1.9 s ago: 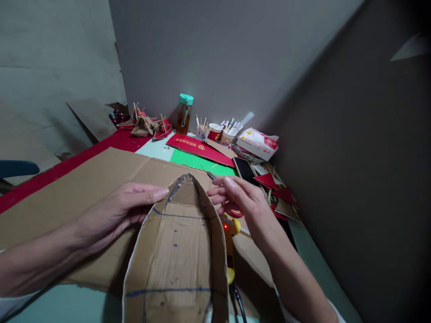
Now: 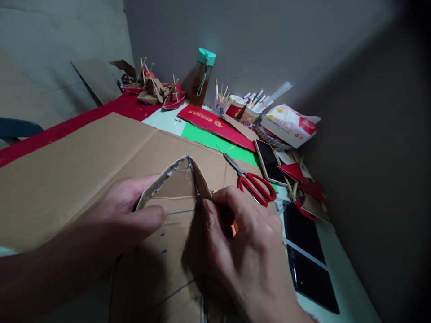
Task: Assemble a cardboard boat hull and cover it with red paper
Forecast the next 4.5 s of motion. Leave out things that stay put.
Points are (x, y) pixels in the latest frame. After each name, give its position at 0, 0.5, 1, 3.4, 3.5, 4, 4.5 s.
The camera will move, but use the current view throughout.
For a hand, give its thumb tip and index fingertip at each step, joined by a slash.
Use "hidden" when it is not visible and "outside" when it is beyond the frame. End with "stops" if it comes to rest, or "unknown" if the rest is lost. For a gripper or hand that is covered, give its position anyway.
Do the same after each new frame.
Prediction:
cardboard boat hull with red outer sides: (167, 260) (176, 267) (168, 257) hidden (159, 293) (155, 277) (126, 304)
left hand: (177, 221)/(192, 176) (186, 187)/(207, 174) (182, 160)/(197, 158) unknown
right hand: (210, 204)/(209, 219) (213, 193)/(216, 210) (215, 187)/(219, 202) (202, 241)/(206, 228) (208, 229)/(209, 233) (223, 221)/(221, 238) (207, 231)/(204, 255)

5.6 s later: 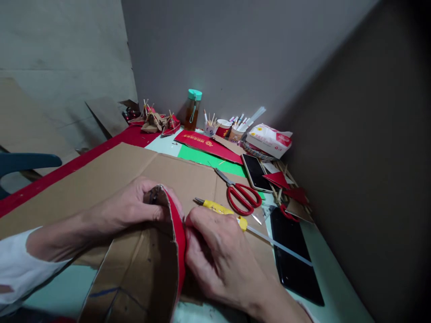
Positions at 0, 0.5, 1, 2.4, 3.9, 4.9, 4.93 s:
cardboard boat hull with red outer sides: (143, 269) (142, 272) (140, 261) (172, 269) (181, 273) (181, 260) (182, 258)
left hand: (178, 221)/(179, 219) (178, 220)/(180, 224) (161, 185)/(162, 197) (202, 209)/(199, 209) (203, 207)/(190, 225) (213, 178)/(199, 192) (215, 178)/(201, 191)
right hand: (188, 239)/(195, 248) (186, 248)/(202, 259) (225, 223)/(233, 255) (209, 212)/(204, 224) (206, 207)/(205, 215) (207, 186)/(208, 194) (208, 185)/(210, 194)

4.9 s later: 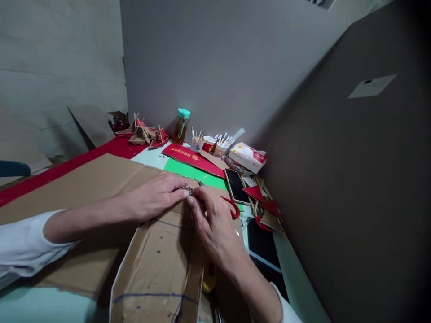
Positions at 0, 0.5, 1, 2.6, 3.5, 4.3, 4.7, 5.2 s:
cardboard boat hull with red outer sides: (160, 269) (178, 271) (175, 271) (152, 283) (124, 285) (125, 291) (129, 289) (152, 276)
left hand: (195, 192)/(183, 204) (199, 198)/(191, 214) (199, 197)/(197, 212) (192, 206)/(189, 219) (178, 218)/(178, 229) (172, 215)/(182, 222) (179, 210)/(183, 216) (188, 215)/(195, 219)
right hand: (190, 197)/(191, 206) (202, 198)/(202, 213) (204, 199)/(201, 210) (192, 214)/(187, 208) (188, 221)/(184, 224) (181, 228)/(170, 230) (169, 240)/(164, 250) (198, 208)/(190, 210)

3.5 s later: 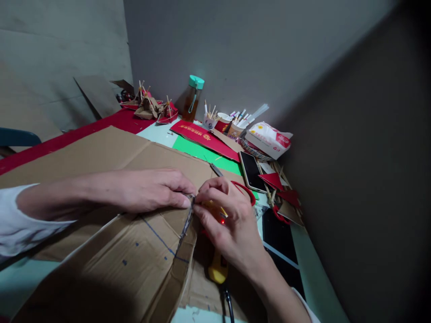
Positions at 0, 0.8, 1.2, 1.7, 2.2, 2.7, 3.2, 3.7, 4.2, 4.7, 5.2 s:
cardboard boat hull with red outer sides: (125, 274) (126, 280) (131, 277) (156, 268) (155, 266) (136, 269) (140, 280) (130, 263) (115, 264) (152, 280) (161, 275)
left hand: (188, 202)/(187, 214) (181, 198)/(192, 206) (189, 193)/(192, 200) (201, 200)/(208, 206) (211, 188)/(215, 202) (210, 192)/(201, 209) (201, 198)/(193, 215) (198, 174)/(183, 189) (187, 169)/(177, 181) (197, 197)/(192, 202) (195, 220)/(189, 231)
right hand: (199, 206)/(195, 210) (193, 218)/(178, 217) (177, 228)/(172, 237) (213, 194)/(203, 196) (215, 194)/(211, 199) (214, 202)/(205, 207) (197, 215)/(189, 223) (204, 218)/(194, 227) (184, 250)/(180, 261) (198, 213)/(202, 229) (192, 224)/(198, 234)

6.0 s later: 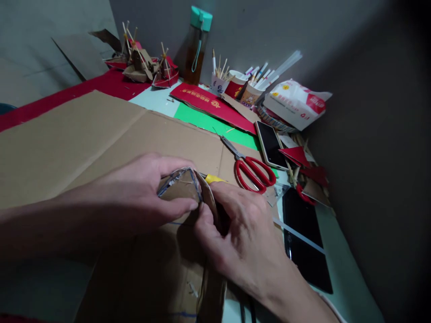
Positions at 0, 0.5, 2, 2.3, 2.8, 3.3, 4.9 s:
cardboard boat hull with red outer sides: (158, 269) (159, 276) (151, 274) (123, 281) hidden hidden hidden
left hand: (194, 200)/(198, 202) (203, 210)/(193, 225) unknown
right hand: (204, 213)/(214, 226) (199, 216)/(218, 230) (218, 197)/(228, 212) (204, 208)/(207, 184) (186, 251)/(191, 215) (179, 233)/(209, 236) (208, 205)/(202, 197)

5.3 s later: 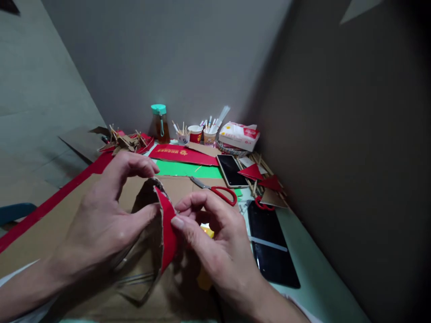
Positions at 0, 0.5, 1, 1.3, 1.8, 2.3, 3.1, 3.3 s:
cardboard boat hull with red outer sides: (150, 247) (186, 186) (206, 190) (207, 190) (193, 193) (79, 177) (37, 147) hidden
left hand: (160, 197)/(153, 178) (177, 183)/(197, 188) (208, 195)/(210, 191) (206, 199)/(205, 188) (188, 185)/(179, 169) (80, 105)/(70, 87) (12, 60)/(29, 53) unknown
right hand: (170, 218)/(175, 216) (207, 202)/(200, 204) (216, 199)/(214, 201) (224, 201)/(219, 202) (206, 191)/(199, 190) (128, 134)/(126, 159) unknown

